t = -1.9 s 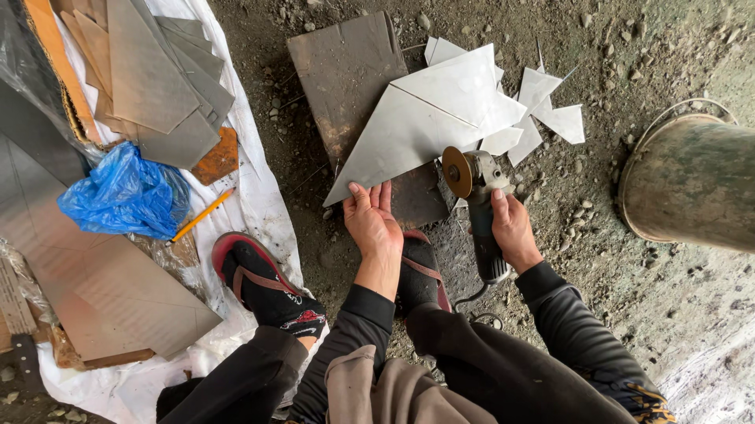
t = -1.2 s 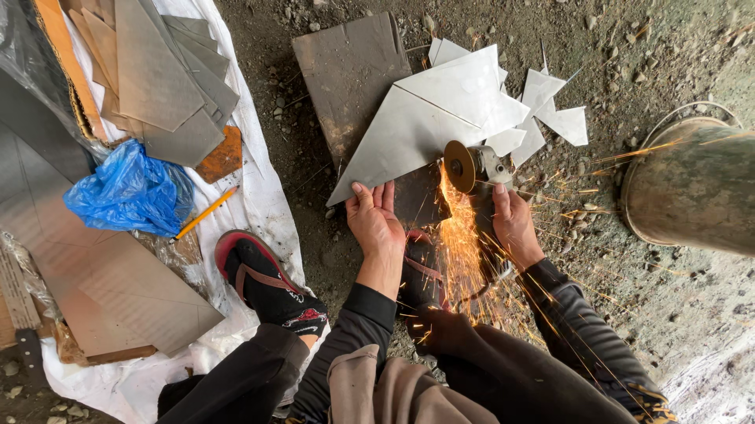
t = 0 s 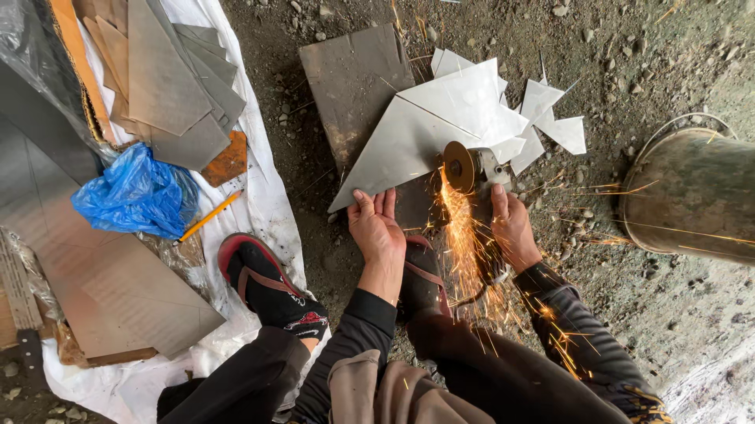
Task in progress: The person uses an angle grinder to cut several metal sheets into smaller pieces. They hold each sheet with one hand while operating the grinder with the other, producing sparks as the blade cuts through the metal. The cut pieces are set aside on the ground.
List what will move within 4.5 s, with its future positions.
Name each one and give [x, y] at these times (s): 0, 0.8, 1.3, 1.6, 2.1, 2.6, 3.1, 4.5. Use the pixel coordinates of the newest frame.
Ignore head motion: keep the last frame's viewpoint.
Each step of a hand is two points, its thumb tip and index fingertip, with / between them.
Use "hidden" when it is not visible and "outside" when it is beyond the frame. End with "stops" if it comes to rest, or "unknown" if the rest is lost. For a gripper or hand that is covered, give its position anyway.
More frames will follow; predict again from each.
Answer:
right hand: [497, 186]/[490, 205] [497, 182]/[486, 195] [497, 179]/[486, 196] [496, 182]/[487, 201] [498, 178]/[487, 191] stops

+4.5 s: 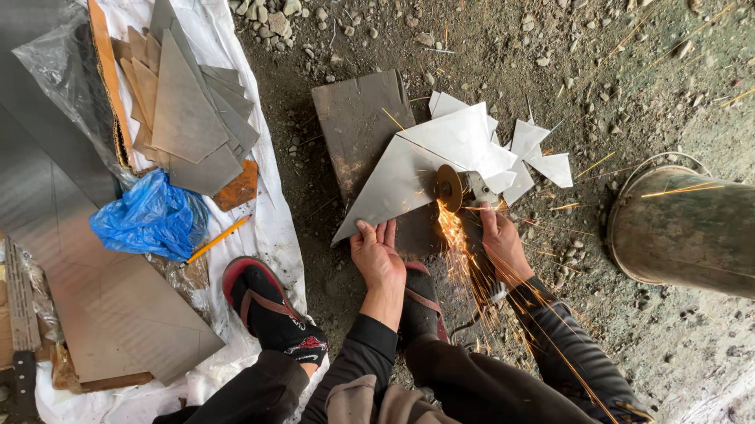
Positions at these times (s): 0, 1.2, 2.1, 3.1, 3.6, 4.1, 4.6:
angle grinder: [473, 216] [470, 207] [472, 203] [468, 200] [469, 199] [468, 198] [477, 212]
large kite-shaped metal sheet: [398, 180] [394, 181] [397, 181] [394, 179] [394, 180] [393, 179] [408, 193]
right hand: [486, 207]/[480, 217] [484, 198]/[475, 206] [486, 192]/[476, 202] [481, 188]/[474, 198] [481, 187]/[474, 203] [478, 184]/[468, 206] [488, 190]/[476, 205]

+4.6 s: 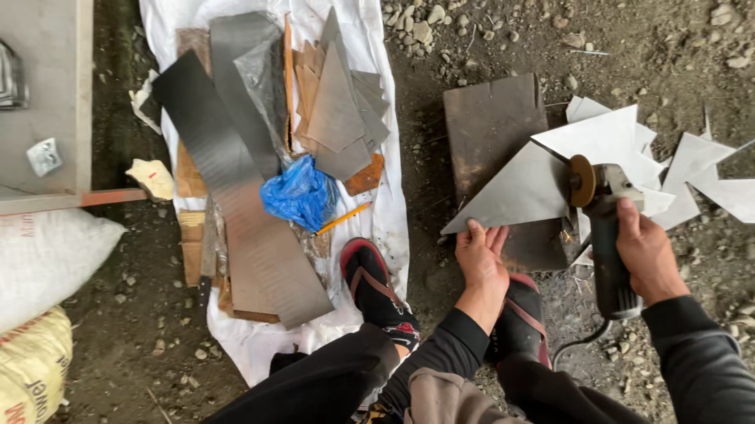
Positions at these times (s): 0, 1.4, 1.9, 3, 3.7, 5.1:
angle grinder: [608, 224] [655, 326] [632, 302] [654, 314] [650, 312] [628, 311]
large kite-shaped metal sheet: [525, 192] [380, 135] stops
notched metal sheet: hidden [601, 172] [540, 195] [528, 203] [516, 194] [540, 198]
left hand: [471, 223]/[481, 219] [592, 157]/[577, 148] [512, 184]/[500, 195] [508, 227]/[514, 227] [510, 229]/[511, 231] [503, 233]/[492, 212]
right hand: [626, 200]/[609, 217] [691, 324]/[642, 326] [667, 295]/[626, 301] [694, 311]/[651, 311] [684, 309]/[643, 311] [657, 303]/[623, 312]

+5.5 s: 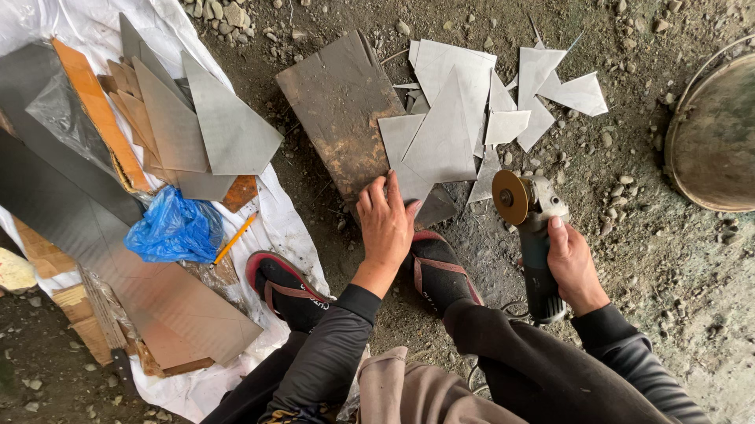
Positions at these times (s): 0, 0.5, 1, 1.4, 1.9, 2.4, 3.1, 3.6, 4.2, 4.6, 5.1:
angle grinder: [536, 232] [534, 236] [540, 234] [527, 227] [522, 216] [521, 212] [523, 207] [521, 201] [518, 196] stops
notched metal sheet: [432, 144] [445, 142] [452, 141] [453, 143] [451, 143] [454, 142] [453, 140] stops
left hand: [419, 203]/[390, 172] [416, 194]/[396, 162] [423, 193]/[411, 157] [426, 189]/[411, 163] [428, 190]/[411, 162] [424, 190]/[414, 161] stops
right hand: [558, 220]/[534, 233] [553, 223]/[536, 232] [568, 219]/[532, 229] [532, 214]/[538, 221] [523, 203]/[542, 216] [523, 198]/[537, 208] [525, 191]/[549, 211] [526, 188]/[534, 203] [520, 182]/[540, 199] [519, 182]/[539, 200] [516, 184]/[523, 191]

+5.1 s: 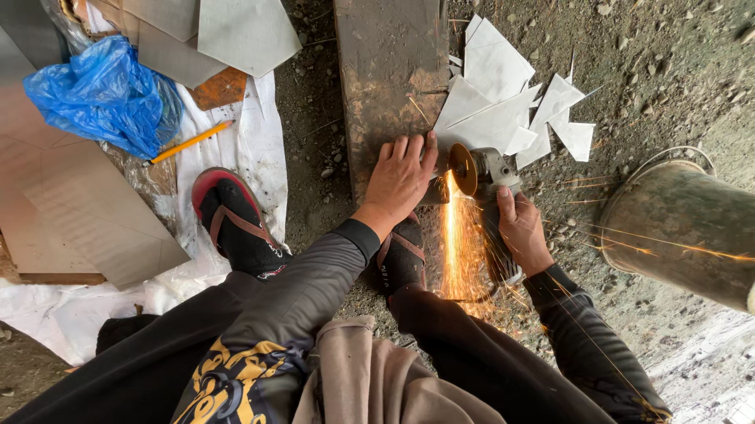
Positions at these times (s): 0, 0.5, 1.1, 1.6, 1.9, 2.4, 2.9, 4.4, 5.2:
angle grinder: [492, 201] [491, 201] [490, 199] [489, 195] [490, 198] [489, 205] [484, 207] [481, 196] [480, 189]
left hand: [421, 163]/[430, 133] [422, 164]/[431, 134] [423, 165]/[431, 135] [422, 164]/[432, 134] [422, 165]/[433, 134] [424, 167]/[433, 134] [424, 167]/[435, 131] [425, 169]/[429, 145] [423, 170]/[426, 150]
right hand: [504, 192]/[496, 201] [502, 190]/[509, 214] [501, 188]/[507, 214] [501, 183]/[504, 206] [506, 185]/[499, 207] [508, 194]/[492, 209] [499, 196]/[485, 208] [495, 184]/[488, 191] [490, 182]/[482, 200]

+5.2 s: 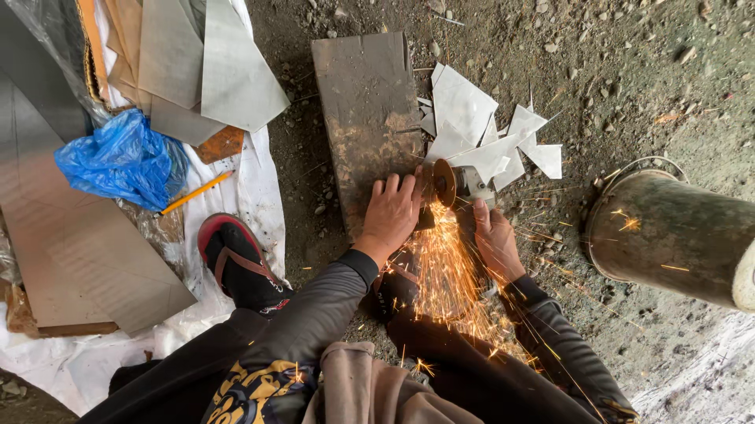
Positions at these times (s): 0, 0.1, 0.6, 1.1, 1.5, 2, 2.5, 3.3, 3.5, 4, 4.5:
angle grinder: [470, 213] [468, 213] [472, 221] [503, 266] [494, 277] [496, 288] [490, 290] [484, 280] [477, 281] [476, 280] [462, 257]
notched metal sheet: [454, 155] [453, 154] [450, 158] [404, 193] [435, 168] [448, 82] stops
small kite-shaped metal sheet: hidden hidden hidden [454, 176] [454, 176] [454, 176] [456, 166] [393, 143] [390, 152] [412, 165] [402, 165]
left hand: [414, 200]/[414, 182] [415, 201]/[412, 188] [414, 200]/[420, 169] [416, 201]/[399, 189] [427, 194]/[416, 190] [452, 109]/[449, 75] [434, 149]/[431, 138] [387, 164]/[386, 168] [378, 176]/[381, 182] [405, 186]/[402, 151] [387, 183]/[379, 139]
right hand: [477, 206]/[474, 223] [481, 203]/[472, 213] [489, 211]/[473, 229] [527, 259]/[497, 271] [517, 271]/[487, 279] [521, 280]/[492, 287] [515, 281]/[484, 290] [509, 272]/[477, 281] [501, 270]/[474, 276] [498, 269]/[471, 280] [478, 248]/[467, 265]

